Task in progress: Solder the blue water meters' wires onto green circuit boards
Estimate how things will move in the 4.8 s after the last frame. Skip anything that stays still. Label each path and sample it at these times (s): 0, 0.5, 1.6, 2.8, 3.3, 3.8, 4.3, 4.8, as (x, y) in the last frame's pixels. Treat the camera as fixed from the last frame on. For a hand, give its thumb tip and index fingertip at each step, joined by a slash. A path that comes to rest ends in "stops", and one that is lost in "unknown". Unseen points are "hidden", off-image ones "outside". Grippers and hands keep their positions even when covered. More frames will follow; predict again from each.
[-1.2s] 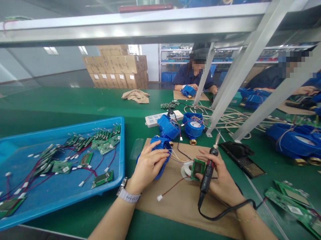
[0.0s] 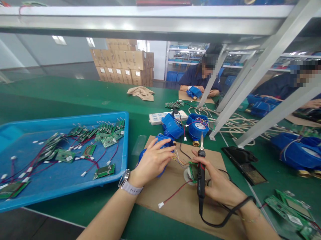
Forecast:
black soldering iron: (201, 169) (202, 167) (209, 170) (222, 181) (219, 181) (215, 181) (217, 180) (218, 179)
blue water meter: (160, 153) (171, 159) stops
left hand: (171, 156)/(176, 157) (176, 149)/(179, 149) (193, 172)/(195, 173) (192, 172)/(191, 177) (191, 173)/(191, 177) stops
right hand: (200, 181)/(193, 159) (200, 181)/(194, 158) (201, 180)/(201, 156) (203, 177)/(213, 170) (201, 176)/(209, 170) (201, 176)/(205, 172) (201, 177)/(208, 171) (204, 176)/(208, 170)

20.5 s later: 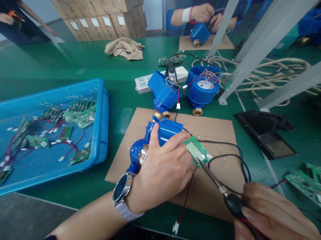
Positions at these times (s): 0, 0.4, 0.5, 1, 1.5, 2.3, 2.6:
black soldering iron: (236, 206) (247, 182) (246, 179) (223, 168) (214, 167) (227, 175) (222, 173)
left hand: (192, 161)/(190, 161) (192, 162)/(190, 162) (191, 162)/(190, 161) (189, 161)/(190, 160) (184, 158)/(185, 162) (187, 161)/(189, 161) (188, 162)/(191, 166)
right hand: (239, 207)/(238, 216) (229, 184)/(228, 178) (226, 180)/(221, 174) (208, 170)/(206, 157) (199, 164)/(200, 152) (206, 169)/(200, 171) (212, 172)/(201, 171)

